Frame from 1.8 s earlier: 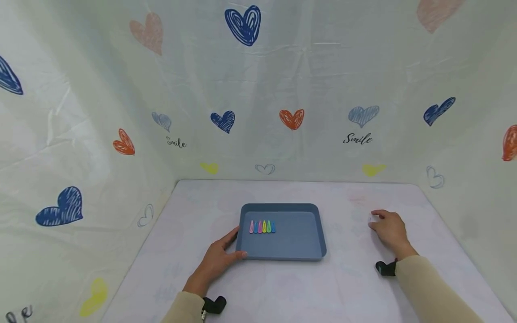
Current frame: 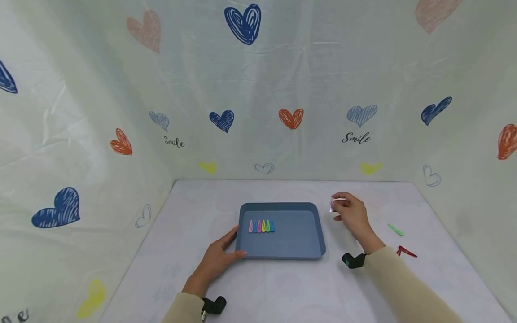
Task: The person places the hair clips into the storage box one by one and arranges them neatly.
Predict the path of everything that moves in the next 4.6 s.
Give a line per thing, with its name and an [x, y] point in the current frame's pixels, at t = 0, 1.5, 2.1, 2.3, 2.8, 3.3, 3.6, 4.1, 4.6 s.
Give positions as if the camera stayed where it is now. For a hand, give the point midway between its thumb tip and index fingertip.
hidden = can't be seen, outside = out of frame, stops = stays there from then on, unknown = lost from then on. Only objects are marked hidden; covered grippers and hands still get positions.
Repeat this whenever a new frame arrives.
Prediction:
light purple hair clip: [332, 206] [282, 214] [278, 221] [278, 222] stops
right hand: [332, 201] [281, 211] [276, 218] [276, 219] [275, 220] [275, 223] [275, 223] [274, 222] [276, 217]

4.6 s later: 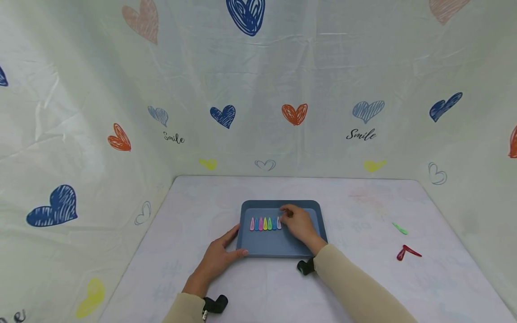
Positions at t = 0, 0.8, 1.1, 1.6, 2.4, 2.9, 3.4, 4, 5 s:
right hand: [278, 215] [305, 205] [331, 201] [375, 206] [411, 221] [409, 224] [406, 226] [405, 228] [399, 223]

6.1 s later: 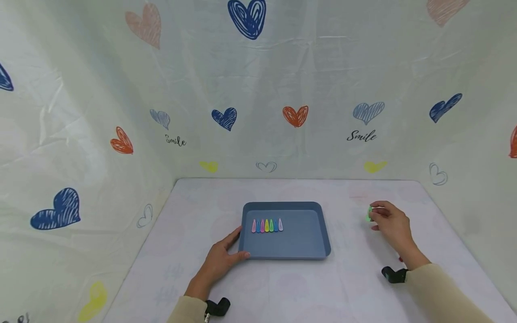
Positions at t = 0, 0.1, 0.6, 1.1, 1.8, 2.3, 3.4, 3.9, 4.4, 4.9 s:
light green hair clip: [370, 214] [366, 213] [346, 210] [323, 207] [297, 212] [289, 218] [285, 224] stops
right hand: [371, 211] [367, 210] [346, 206] [323, 203] [296, 209] [288, 215] [283, 221] stops

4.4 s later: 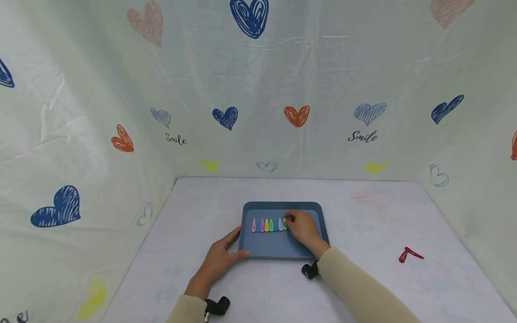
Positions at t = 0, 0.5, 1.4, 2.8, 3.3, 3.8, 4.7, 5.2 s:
red hair clip: [403, 256] [403, 256] [403, 256] [405, 255] [404, 255] [402, 251] [386, 243] [384, 241]
right hand: [282, 221] [282, 219] [305, 213] [411, 255] [409, 255] [406, 252] [390, 243] [386, 243]

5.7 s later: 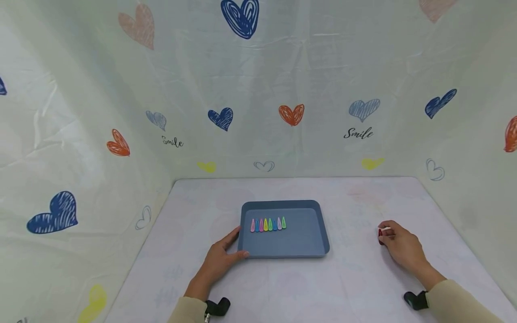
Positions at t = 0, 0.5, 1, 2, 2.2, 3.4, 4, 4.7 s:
red hair clip: [380, 235] [371, 227] [352, 218] [301, 210] [298, 209] [288, 218] stops
right hand: [382, 234] [373, 225] [352, 215] [301, 205] [297, 206] [286, 217] [286, 221] [285, 222]

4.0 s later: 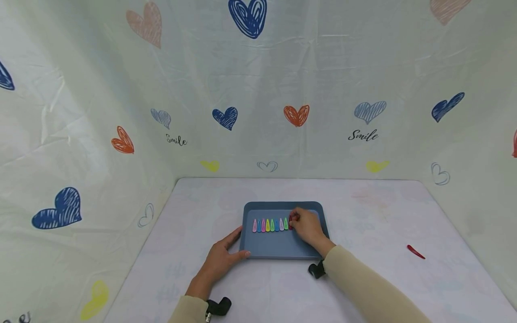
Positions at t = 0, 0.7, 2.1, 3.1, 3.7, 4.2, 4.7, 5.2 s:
right hand: [288, 222] [288, 222] [291, 211] [369, 222] [426, 248] [426, 242] [420, 246] [419, 249]

